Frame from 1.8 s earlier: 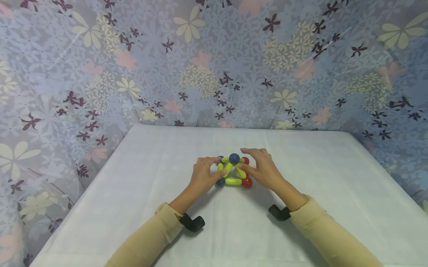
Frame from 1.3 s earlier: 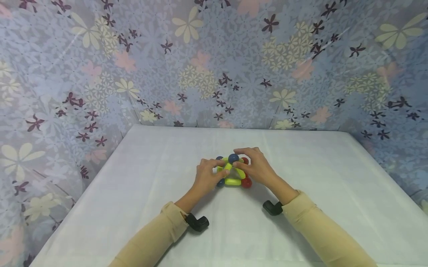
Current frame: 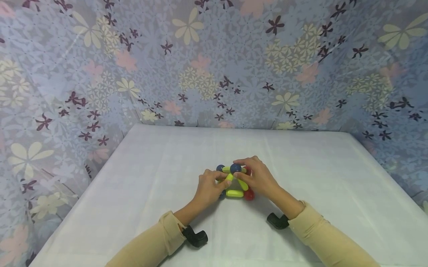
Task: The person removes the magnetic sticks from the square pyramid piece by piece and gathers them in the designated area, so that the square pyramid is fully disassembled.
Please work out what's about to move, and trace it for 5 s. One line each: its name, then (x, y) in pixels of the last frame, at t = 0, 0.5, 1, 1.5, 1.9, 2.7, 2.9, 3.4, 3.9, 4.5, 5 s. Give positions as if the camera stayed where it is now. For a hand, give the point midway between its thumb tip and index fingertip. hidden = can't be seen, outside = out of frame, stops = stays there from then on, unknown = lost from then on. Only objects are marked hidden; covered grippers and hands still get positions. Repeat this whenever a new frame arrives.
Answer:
magnetic stick-and-ball pyramid frame: (235, 185) (235, 186) (235, 186) (237, 186) (238, 188) (236, 190) (236, 190) (236, 191) (237, 190) (236, 190) (242, 190)
blue magnetic ball: (235, 169) (235, 170) (236, 169) (238, 170) (240, 171) (238, 173) (237, 174) (237, 174) (239, 173) (240, 172) (244, 163)
lime green magnetic stick: (227, 170) (226, 170) (227, 170) (228, 172) (230, 174) (228, 176) (227, 178) (227, 182) (225, 179) (217, 182) (225, 193)
lime green magnetic stick: (229, 179) (227, 179) (223, 183) (226, 187) (230, 190) (234, 193) (240, 197) (244, 197) (245, 196) (246, 196) (259, 197)
left hand: (235, 179) (233, 180) (229, 183) (231, 188) (228, 175) (236, 175) (235, 179) (236, 180) (231, 179) (224, 182) (232, 194)
right hand: (238, 169) (239, 169) (240, 169) (242, 170) (243, 170) (242, 172) (242, 174) (240, 175) (241, 172) (242, 171) (247, 161)

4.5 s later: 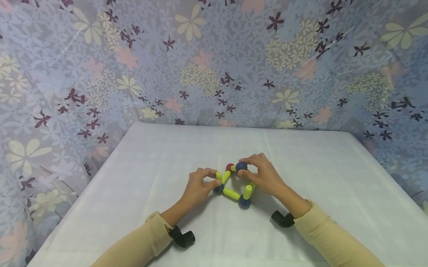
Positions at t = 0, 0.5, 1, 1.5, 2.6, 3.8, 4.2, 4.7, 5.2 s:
magnetic stick-and-ball pyramid frame: (237, 186) (243, 186) (243, 186) (243, 187) (235, 190) (229, 185) (215, 183) (211, 185) (205, 189)
blue magnetic ball: (241, 168) (245, 159) (245, 159) (245, 160) (242, 160) (266, 172) (255, 177) (247, 178) (247, 177)
lime green magnetic stick: (233, 168) (236, 167) (237, 167) (237, 166) (222, 168) (214, 163) (203, 159) (199, 160) (194, 160)
lime green magnetic stick: (219, 178) (227, 188) (227, 189) (227, 190) (220, 194) (214, 190) (195, 184) (191, 184) (186, 183)
lime green magnetic stick: (247, 192) (260, 193) (260, 192) (260, 192) (253, 195) (247, 189) (227, 188) (218, 189) (217, 189)
left hand: (226, 178) (233, 189) (232, 167) (244, 167) (228, 168) (220, 164) (208, 158) (229, 141) (240, 166)
right hand: (244, 167) (248, 157) (248, 157) (248, 158) (246, 158) (270, 172) (261, 177) (253, 177) (253, 177)

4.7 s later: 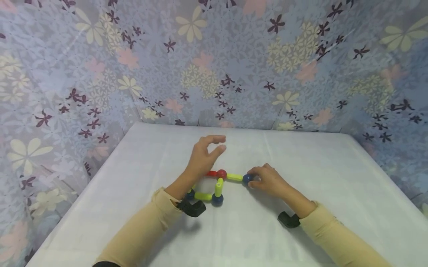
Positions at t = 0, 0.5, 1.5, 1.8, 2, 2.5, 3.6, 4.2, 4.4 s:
magnetic stick-and-ball pyramid frame: (211, 186) (204, 189) (203, 189) (202, 189) (202, 189) stops
blue magnetic ball: (247, 179) (247, 178) (253, 176) (259, 175) (262, 165) (269, 151) (272, 153) stops
left hand: (229, 142) (240, 167) (237, 174) (236, 174) (236, 174) (237, 174) (218, 143) (199, 154) (199, 159)
right hand: (253, 178) (253, 178) (256, 176) (264, 173) (266, 164) (273, 150) (266, 149) (223, 168) (216, 171)

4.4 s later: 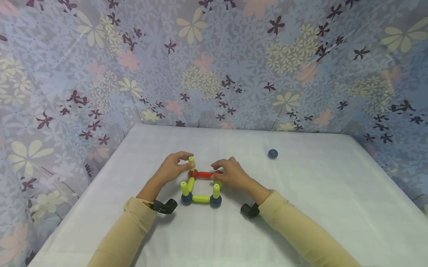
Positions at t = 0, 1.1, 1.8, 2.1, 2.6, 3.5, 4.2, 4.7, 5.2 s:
magnetic stick-and-ball pyramid frame: (203, 187) (236, 196) (241, 197) (241, 197) (247, 200) (254, 205) stops
lime green magnetic stick: (192, 162) (223, 171) (216, 176) (214, 180) (219, 181) (216, 180) (218, 154) stops
lime green magnetic stick: (185, 188) (220, 199) (225, 200) (225, 200) (231, 203) (239, 205) stops
lime green magnetic stick: (216, 191) (253, 201) (259, 203) (260, 203) (266, 206) (275, 210) stops
left hand: (200, 160) (230, 169) (223, 176) (219, 179) (224, 182) (223, 180) (224, 153) (224, 151) (232, 174)
right hand: (216, 172) (244, 183) (249, 185) (249, 184) (247, 182) (244, 186) stops

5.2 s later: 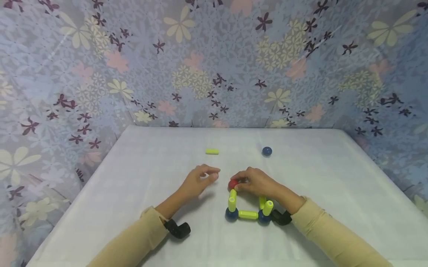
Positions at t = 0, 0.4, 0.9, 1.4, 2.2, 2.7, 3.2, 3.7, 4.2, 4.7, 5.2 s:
magnetic stick-and-ball pyramid frame: (248, 204) (247, 203) (242, 199) (233, 195) (235, 195) (242, 197) (243, 198) (246, 201) stops
lime green magnetic stick: (232, 204) (231, 203) (221, 189) (217, 170) (220, 169) (214, 177) (215, 180) (217, 181) (210, 173) (211, 157) (212, 152)
lime green magnetic stick: (267, 208) (267, 208) (254, 207) (219, 198) (221, 197) (228, 199) (230, 200) (232, 202) stops
left hand: (225, 173) (240, 204) (230, 190) (224, 170) (228, 170) (221, 176) (221, 180) (223, 181) (215, 173) (217, 156) (216, 151)
right hand: (237, 184) (237, 184) (239, 179) (250, 182) (240, 181) (247, 183) (243, 181) (235, 182) stops

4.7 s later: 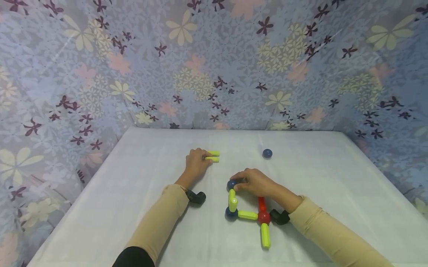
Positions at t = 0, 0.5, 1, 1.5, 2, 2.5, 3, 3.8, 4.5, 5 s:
magnetic stick-and-ball pyramid frame: (247, 204) (247, 204) (247, 204) (247, 204) (246, 204) (232, 201) (235, 202) (242, 202) (247, 205) (246, 205)
lime green magnetic stick: (233, 205) (233, 204) (233, 204) (233, 203) (230, 201) (216, 177) (220, 177) (214, 185) (218, 186) (211, 182)
left hand: (217, 158) (217, 152) (221, 157) (240, 200) (239, 203) (224, 179) (228, 178) (222, 185) (226, 187) (220, 182)
right hand: (237, 184) (237, 184) (237, 184) (237, 184) (238, 184) (253, 186) (240, 186) (246, 187) (237, 187) (237, 187)

